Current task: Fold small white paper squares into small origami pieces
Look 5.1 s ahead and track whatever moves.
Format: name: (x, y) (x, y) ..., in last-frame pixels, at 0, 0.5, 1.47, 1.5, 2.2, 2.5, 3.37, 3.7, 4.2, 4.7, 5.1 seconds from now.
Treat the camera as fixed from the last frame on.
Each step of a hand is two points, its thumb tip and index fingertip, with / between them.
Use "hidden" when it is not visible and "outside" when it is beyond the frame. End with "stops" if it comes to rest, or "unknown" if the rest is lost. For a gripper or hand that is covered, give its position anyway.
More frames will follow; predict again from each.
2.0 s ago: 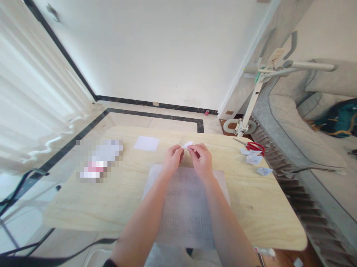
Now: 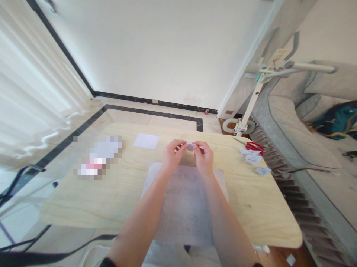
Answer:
small folded white paper piece: (190, 147) (190, 151) (191, 149) (191, 150) (190, 153) (190, 153) (192, 151) (191, 150) (190, 160) stops
left hand: (187, 145)/(188, 144) (186, 145)/(187, 147) (189, 146)/(190, 145) (189, 146)/(190, 145) (187, 145)/(188, 149) (186, 145)/(186, 149) (190, 146)/(191, 148) (189, 146)/(190, 147) (194, 154)/(194, 158) (193, 154)/(191, 156) (193, 153)/(191, 156)
right hand: (195, 145)/(193, 145) (193, 145)/(192, 146) (193, 145)/(192, 145) (193, 145)/(192, 145) (191, 146)/(191, 147) (191, 146)/(191, 149) (195, 145)/(195, 146) (195, 145)/(195, 146) (194, 151)/(196, 150) stops

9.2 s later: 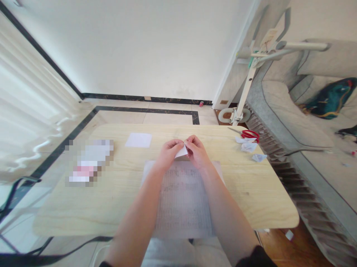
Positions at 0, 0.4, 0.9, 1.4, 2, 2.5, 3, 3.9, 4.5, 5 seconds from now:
left hand: (184, 144)/(186, 149) (184, 143)/(186, 147) (184, 143)/(186, 147) (185, 143)/(187, 147) (184, 143)/(185, 148) (177, 139)/(178, 142) (178, 139)/(178, 141) (182, 139)/(183, 142) stops
right hand: (185, 142)/(190, 144) (186, 142)/(191, 143) (186, 142)/(191, 143) (186, 142)/(191, 143) (184, 142)/(190, 143) (182, 142)/(184, 143) (181, 143)/(182, 144) (186, 140)/(188, 143) stops

